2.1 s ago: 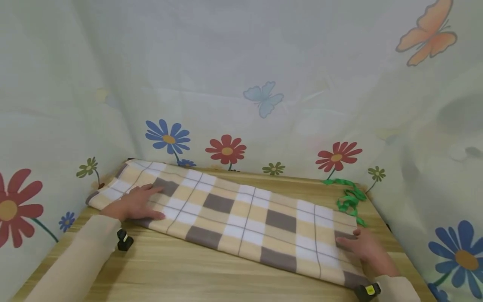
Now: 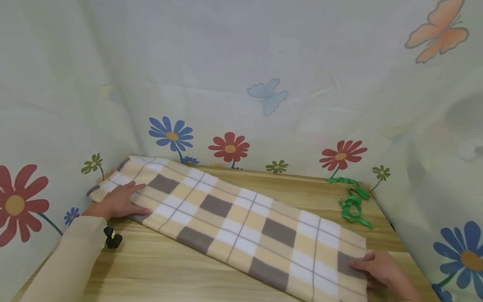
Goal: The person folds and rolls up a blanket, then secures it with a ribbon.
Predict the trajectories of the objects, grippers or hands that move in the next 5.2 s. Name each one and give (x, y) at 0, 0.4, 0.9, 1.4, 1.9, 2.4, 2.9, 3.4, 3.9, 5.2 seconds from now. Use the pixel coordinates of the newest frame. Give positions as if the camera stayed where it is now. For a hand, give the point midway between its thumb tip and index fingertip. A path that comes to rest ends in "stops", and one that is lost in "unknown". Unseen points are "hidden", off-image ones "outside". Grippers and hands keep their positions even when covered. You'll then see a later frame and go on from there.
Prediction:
left hand: (145, 196) (140, 194) (139, 193) (148, 196) (205, 218) (282, 271) (326, 296) (337, 299) (332, 290) (303, 248)
right hand: (346, 263) (341, 264) (339, 259) (341, 259) (346, 245) (336, 226) (328, 226) (329, 233) (331, 233) (327, 211)

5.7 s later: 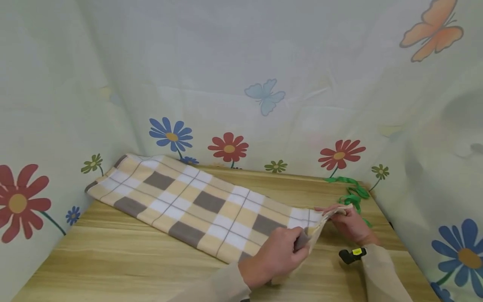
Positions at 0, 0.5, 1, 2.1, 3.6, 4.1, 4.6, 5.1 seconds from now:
beige plaid blanket: (220, 220) (236, 224) (260, 235) (253, 225) (195, 213) (201, 221) stops
left hand: (298, 244) (333, 257) (373, 266) (262, 188) (131, 191) (126, 211) (128, 209) (137, 230)

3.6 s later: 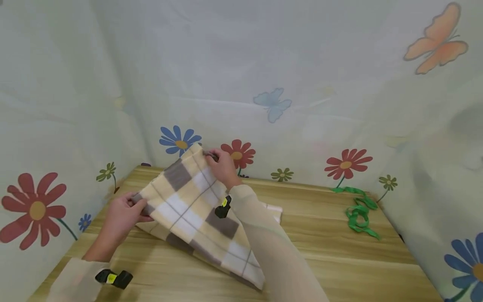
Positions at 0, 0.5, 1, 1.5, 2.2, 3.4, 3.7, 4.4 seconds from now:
beige plaid blanket: (204, 218) (209, 226) (207, 225) (208, 223) (214, 226) (246, 240) (246, 236) (247, 236)
left hand: (145, 197) (139, 217) (141, 215) (151, 235) (178, 239) (208, 223) (209, 220) (214, 241)
right hand: (201, 156) (200, 182) (206, 187) (234, 189) (252, 213) (278, 243) (280, 232) (274, 248)

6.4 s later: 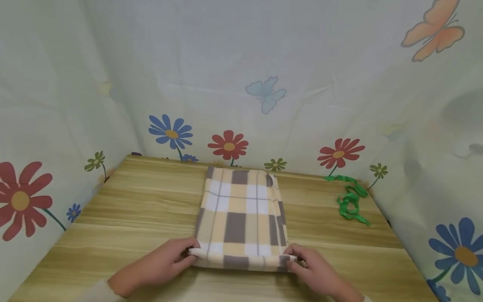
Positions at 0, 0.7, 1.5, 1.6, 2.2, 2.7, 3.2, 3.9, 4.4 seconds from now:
left hand: (195, 255) (194, 239) (201, 254) (200, 252) (202, 233) (204, 222) (204, 221) (211, 232) (209, 233)
right hand: (279, 260) (277, 242) (267, 257) (267, 257) (271, 244) (273, 229) (272, 228) (260, 239) (263, 237)

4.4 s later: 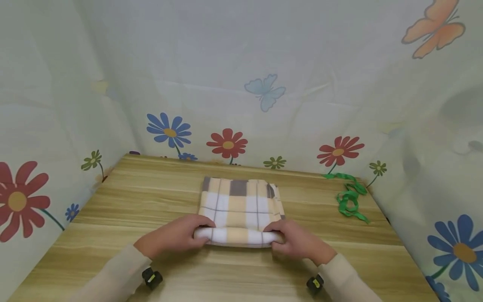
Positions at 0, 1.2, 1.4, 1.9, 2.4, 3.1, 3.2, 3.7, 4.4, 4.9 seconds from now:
left hand: (209, 232) (215, 212) (222, 222) (220, 225) (210, 219) (199, 208) (201, 205) (207, 217) (204, 203) (207, 205)
right hand: (262, 236) (262, 215) (256, 221) (252, 229) (264, 227) (268, 215) (268, 213) (262, 224) (267, 215) (265, 213)

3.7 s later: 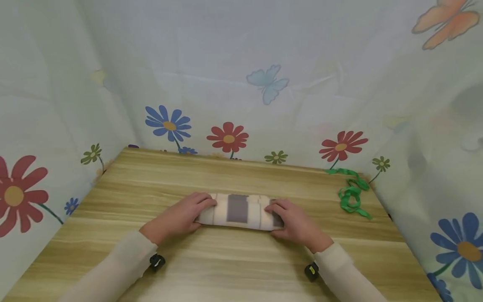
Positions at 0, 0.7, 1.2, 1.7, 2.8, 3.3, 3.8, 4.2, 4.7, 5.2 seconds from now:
beige plaid blanket: (240, 212) (241, 216) (242, 214) (239, 225) stops
left hand: (206, 212) (204, 199) (207, 201) (220, 215) (229, 208) (227, 205) (230, 204) (231, 203) (249, 193) (242, 192)
right hand: (262, 220) (267, 211) (265, 210) (248, 217) (242, 213) (254, 209) (254, 214) (252, 214) (309, 187) (341, 208)

